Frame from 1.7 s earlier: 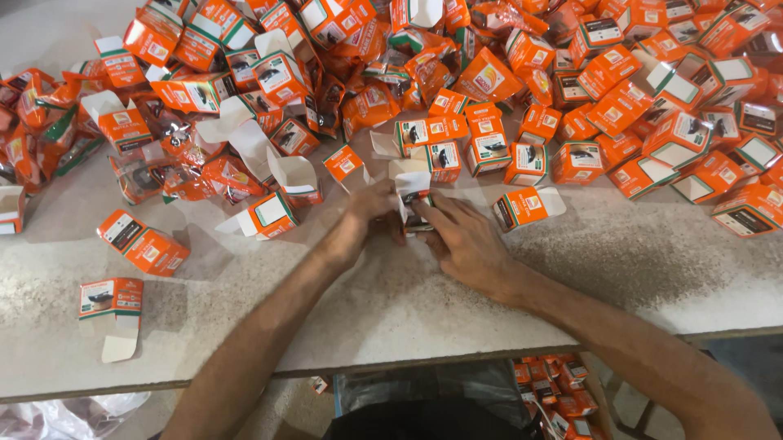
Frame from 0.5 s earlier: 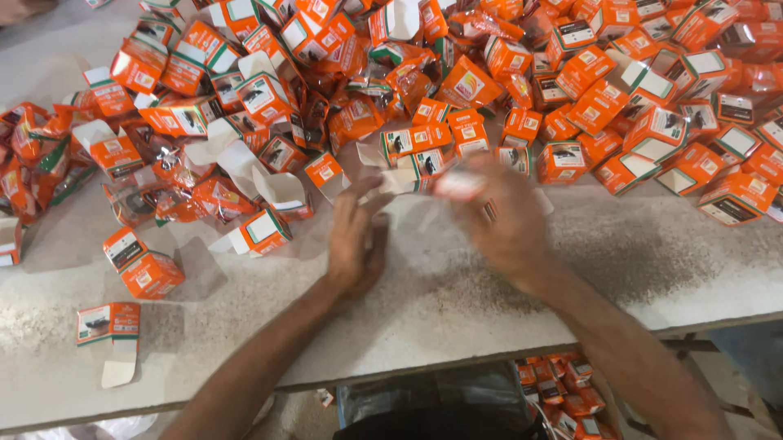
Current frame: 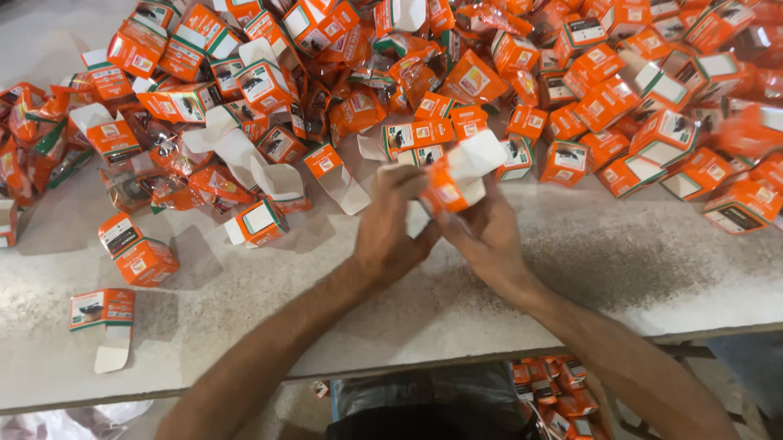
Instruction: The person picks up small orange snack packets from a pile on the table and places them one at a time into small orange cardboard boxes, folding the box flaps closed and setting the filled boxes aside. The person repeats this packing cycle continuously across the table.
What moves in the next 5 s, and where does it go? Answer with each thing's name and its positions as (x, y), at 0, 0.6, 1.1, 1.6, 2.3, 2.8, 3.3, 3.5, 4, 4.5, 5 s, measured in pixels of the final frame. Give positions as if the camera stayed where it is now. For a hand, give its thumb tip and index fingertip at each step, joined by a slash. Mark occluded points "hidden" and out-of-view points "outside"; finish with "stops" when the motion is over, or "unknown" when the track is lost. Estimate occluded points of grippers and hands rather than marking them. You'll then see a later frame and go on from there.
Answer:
small orange cardboard box: (453, 183) (407, 216) (404, 221) (403, 215) (405, 219) (405, 220) (421, 221) (503, 208) hidden hidden hidden
orange snack packet: hidden (343, 83) (405, 220) (407, 215) hidden hidden hidden hidden hidden hidden hidden
small orange cardboard box: (473, 148) (473, 148) (473, 148) (473, 148) (473, 148) (473, 148) (473, 148) (473, 148) (607, 96) hidden hidden
left hand: (429, 215)/(420, 179) (342, 118)/(340, 83) (405, 241)/(405, 211) (404, 212)/(397, 183) (406, 210)/(407, 197) (405, 237)/(404, 217) (410, 235)/(402, 196) (468, 215)/(431, 143) (596, 141)/(540, 69) (529, 178)/(550, 155) (426, 227)/(443, 197)
right hand: (449, 211)/(478, 161) (411, 248)/(416, 201) (411, 248)/(414, 203) (408, 247)/(419, 190) (410, 245)/(419, 211) (413, 245)/(428, 202) (417, 248)/(423, 196) (487, 229)/(510, 185) (600, 156)/(653, 125) (644, 107)/(702, 61) (447, 230)/(451, 168)

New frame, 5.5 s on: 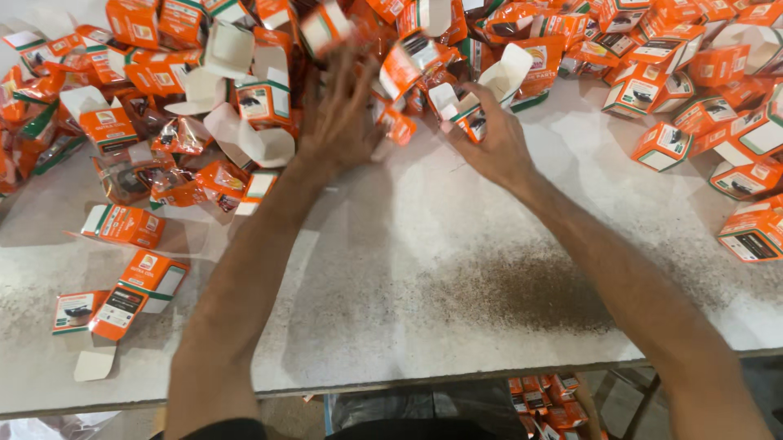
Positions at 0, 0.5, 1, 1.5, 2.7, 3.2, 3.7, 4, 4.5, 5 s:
small orange cardboard box: (467, 115) (433, 165) outside (499, 206) (434, 237) (433, 235) (436, 237) (439, 247) (442, 246) (579, 151)
left hand: (385, 126)/(367, 60) (407, 26)/(386, 16) (413, 192)/(416, 158) (472, 140)/(484, 121) (441, 259)/(444, 235) (431, 228)/(428, 227) (434, 241)/(435, 222) (432, 270)/(436, 243) (424, 272)/(437, 259) (387, 214)/(373, 174)
right hand: (447, 128)/(471, 85) (434, 190)/(439, 145) (382, 23)/outside (484, 226)/(501, 185) (446, 274)/(444, 228) (442, 268)/(445, 228) (443, 269)/(451, 242) (440, 269)/(464, 237) (447, 271)/(454, 230) (460, 245)/(494, 188)

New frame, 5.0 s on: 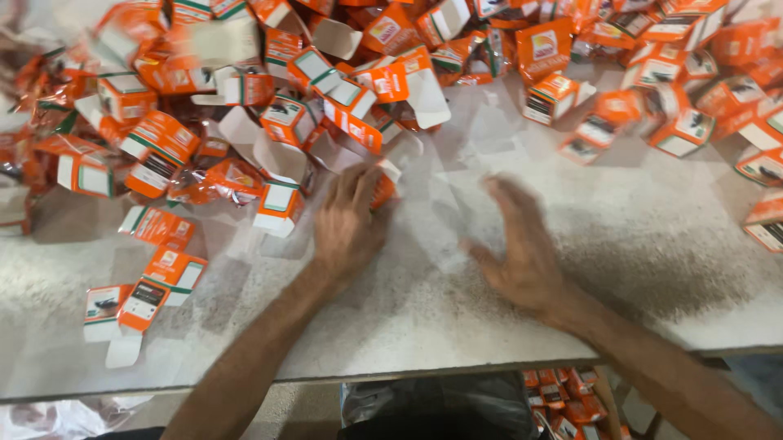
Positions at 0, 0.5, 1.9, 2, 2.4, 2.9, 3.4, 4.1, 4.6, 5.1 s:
small orange cardboard box: (380, 188) (426, 239) (431, 233) (435, 232) (427, 234) (427, 236) (431, 234) (563, 131) (581, 113) (581, 113)
orange snack packet: (232, 181) hidden (428, 233) (428, 239) (422, 231) hidden hidden hidden hidden hidden
small orange cardboard box: (354, 127) (354, 127) (354, 127) (354, 127) (354, 127) (354, 127) (354, 127) (354, 127) (484, 198) (481, 205)
left hand: (396, 207)/(381, 167) (258, 187)/(241, 166) (426, 233)/(403, 198) (428, 253)/(403, 200) (422, 229)/(410, 215) (421, 227)/(418, 222) (428, 255)/(427, 229) (397, 157)/(413, 134) (424, 134)/(450, 98) (412, 181)/(434, 161)
right hand: (470, 236)/(503, 178) (435, 265)/(441, 211) (439, 261)/(439, 209) (441, 262)/(440, 209) (442, 263)/(442, 215) (444, 261)/(437, 235) (446, 255)/(451, 220) (499, 199)/(524, 153) (468, 220)/(487, 182) (464, 233)/(480, 191)

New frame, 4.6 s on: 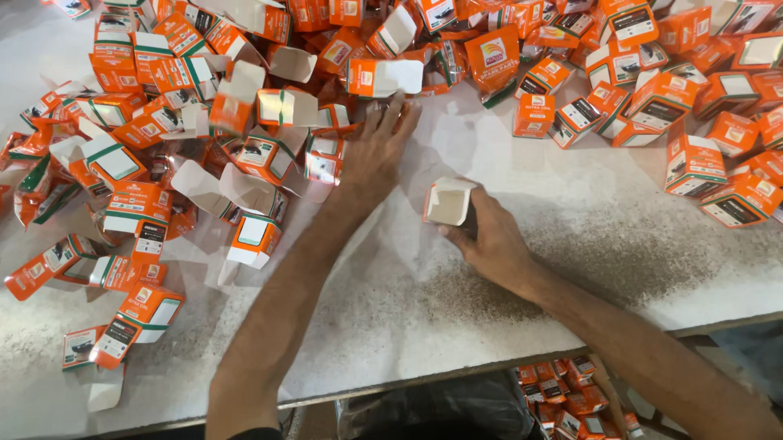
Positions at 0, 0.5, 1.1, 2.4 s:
small orange cardboard box: (449, 204) (446, 212) (426, 219) (417, 232)
orange and green snack packet: hidden (400, 157) (434, 250) hidden
left hand: (392, 147)/(410, 111) (386, 193)/(404, 172) (419, 249)/(418, 235) (415, 220)/(410, 215)
right hand: (441, 226)/(456, 188) (437, 240)/(449, 197) (437, 256)/(437, 214) (435, 252)/(427, 220)

